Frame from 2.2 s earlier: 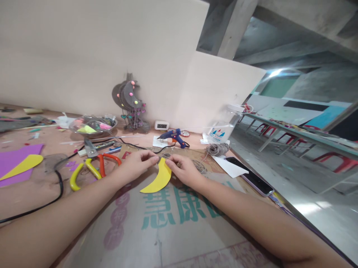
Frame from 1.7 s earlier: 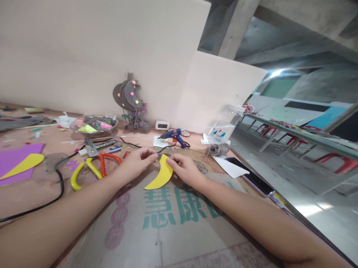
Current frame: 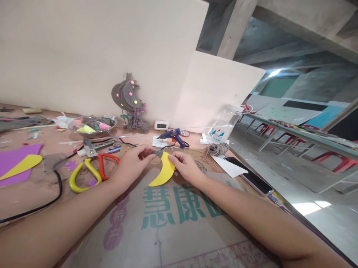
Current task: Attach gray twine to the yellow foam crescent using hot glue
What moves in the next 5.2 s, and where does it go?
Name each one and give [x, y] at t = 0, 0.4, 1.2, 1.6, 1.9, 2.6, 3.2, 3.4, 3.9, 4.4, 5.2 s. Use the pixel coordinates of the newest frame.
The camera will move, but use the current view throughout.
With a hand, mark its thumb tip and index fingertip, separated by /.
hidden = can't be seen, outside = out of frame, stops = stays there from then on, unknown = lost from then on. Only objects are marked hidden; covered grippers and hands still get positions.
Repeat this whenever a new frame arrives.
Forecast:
pink thread snips: hidden hidden hidden hidden hidden hidden hidden hidden [174, 156] [175, 156] [192, 137]
left hand: [154, 155]/[155, 152] [155, 156]/[154, 155] [155, 156]/[154, 156] [154, 157]/[152, 157] [155, 157]/[154, 156] [154, 156]/[156, 153] [156, 154]/[154, 158] [155, 151]/[152, 161] [157, 154]/[152, 163] [160, 160]/[158, 165] [158, 160]/[156, 166]
right hand: [168, 156]/[171, 165] [168, 156]/[171, 165] [168, 156]/[171, 165] [168, 157]/[170, 165] [168, 157]/[171, 165] [168, 157]/[171, 166] [167, 157]/[170, 166] [166, 159]/[168, 167] [178, 145]/[176, 152] [177, 159]/[174, 157] [192, 137]/[189, 140]

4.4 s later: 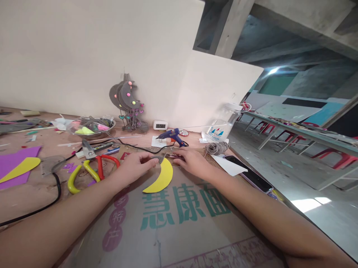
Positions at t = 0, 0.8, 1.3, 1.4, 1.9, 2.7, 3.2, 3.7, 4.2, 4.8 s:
yellow foam crescent with twine-wrapped tip: [164, 176] [162, 176] [163, 176] [164, 177] [165, 176] [164, 178] [165, 177] [165, 180] [164, 183] [164, 183]
pink thread snips: [174, 156] [191, 136] [174, 162] [175, 162] [175, 162] [175, 163] [176, 163] [178, 154] [170, 160] [169, 161]
left hand: [158, 160]/[156, 165] [157, 160]/[155, 166] [158, 161]/[161, 154] [157, 162]/[162, 156] [157, 158]/[157, 156] [154, 154]/[152, 164] [154, 156]/[153, 165] [156, 160]/[155, 163] [155, 165]/[157, 166] [156, 166]/[157, 166]
right hand: [176, 158]/[173, 157] [190, 137]/[188, 139] [167, 163]/[173, 170] [167, 163]/[173, 170] [168, 162]/[173, 169] [169, 165]/[172, 169] [170, 166]/[173, 170] [174, 159]/[172, 150] [172, 161]/[168, 158] [170, 163]/[167, 159]

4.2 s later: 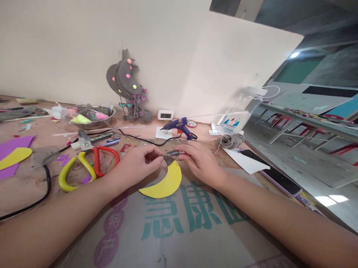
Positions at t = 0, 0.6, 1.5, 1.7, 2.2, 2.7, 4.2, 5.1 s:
yellow foam crescent with twine-wrapped tip: [171, 182] [171, 182] [171, 182] [171, 182] [172, 182] [172, 182] [171, 180] [169, 170]
pink thread snips: [178, 153] [176, 155] [178, 153] [176, 154] [176, 155] [176, 153] [176, 154] [184, 161]
left hand: [160, 159]/[162, 161] [161, 160]/[162, 161] [161, 159]/[162, 161] [161, 159]/[162, 161] [162, 159]/[162, 162] [162, 158]/[162, 161] [160, 158]/[160, 162] [160, 151]/[161, 148]
right hand: [180, 155]/[175, 151] [178, 158]/[174, 153] [181, 153]/[175, 151] [178, 156]/[174, 151] [177, 157]/[174, 153] [177, 156]/[174, 152] [177, 157]/[174, 153] [176, 163]/[177, 165]

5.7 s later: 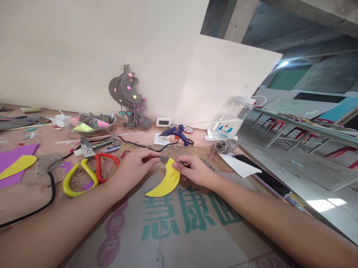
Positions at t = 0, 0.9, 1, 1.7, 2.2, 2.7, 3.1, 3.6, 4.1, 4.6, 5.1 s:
left hand: [159, 158]/[161, 157] [158, 158]/[158, 161] [159, 156]/[160, 156] [161, 160]/[161, 159] [159, 161]/[165, 157] [159, 161]/[164, 160] [158, 161]/[165, 158] [162, 163]/[164, 162] [162, 163]/[163, 160] [161, 162]/[161, 162] [161, 163]/[159, 166]
right hand: [172, 165]/[176, 172] [172, 164]/[177, 172] [172, 164]/[177, 172] [171, 166]/[177, 173] [171, 168]/[177, 174] [171, 168]/[177, 174] [171, 168]/[176, 174] [171, 169]/[177, 174] [172, 169]/[176, 174] [173, 169]/[174, 172] [176, 164]/[172, 157]

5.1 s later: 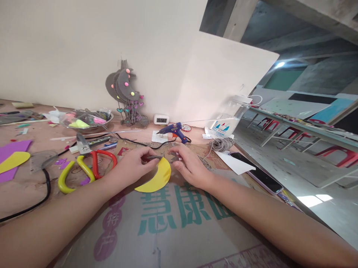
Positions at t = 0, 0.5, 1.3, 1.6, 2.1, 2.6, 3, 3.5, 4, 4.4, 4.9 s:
yellow foam crescent with twine-wrapped tip: [161, 177] [160, 178] [161, 177] [161, 177] [162, 178] [160, 178] [161, 169] [163, 165] [169, 153] [172, 149] [169, 151]
pink thread snips: [176, 155] [168, 157] [169, 157] [168, 157] [168, 156] [171, 155] [170, 170] [168, 184] stops
left hand: [158, 160]/[156, 163] [158, 162]/[157, 163] [159, 161]/[157, 162] [159, 161]/[157, 162] [159, 162]/[158, 164] [158, 161]/[160, 159] [154, 152]/[157, 151] [153, 148]/[154, 144] [156, 150]/[156, 163] [161, 155]/[159, 166] [159, 153]/[156, 166]
right hand: [173, 161]/[169, 154] [172, 159]/[170, 157] [171, 159]/[168, 157] [171, 159]/[168, 157] [172, 158]/[169, 157] [173, 157]/[170, 154] [170, 175]/[166, 167] [168, 162]/[170, 164] [182, 161]/[176, 156] [180, 157]/[179, 155] [178, 160]/[177, 159]

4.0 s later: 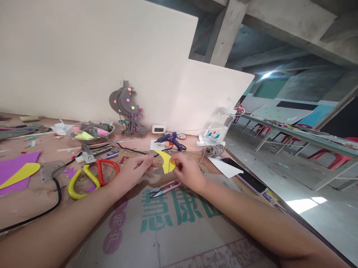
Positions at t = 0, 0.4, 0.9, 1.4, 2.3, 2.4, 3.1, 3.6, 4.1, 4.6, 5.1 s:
yellow foam crescent with twine-wrapped tip: [166, 160] [168, 157] [166, 159] [164, 152] [166, 157] [166, 156] [165, 151] [164, 155] stops
blue hot glue gun: [169, 138] [169, 138] [169, 138] [169, 138] [169, 136] [170, 135] [181, 160] [177, 167] stops
left hand: [154, 158]/[154, 169] [159, 162]/[157, 172] [157, 160]/[154, 172] [154, 158]/[148, 169] [154, 159]/[146, 169] [154, 159]/[146, 169] [152, 156]/[149, 164] [152, 156]/[146, 164] stops
right hand: [178, 167]/[172, 163] [175, 163]/[175, 162] [174, 166]/[173, 165] [174, 161]/[172, 159] [171, 143]/[170, 142] [172, 142]/[170, 141] [177, 165]/[177, 166] [173, 173]/[172, 167] [171, 175]/[171, 170] stops

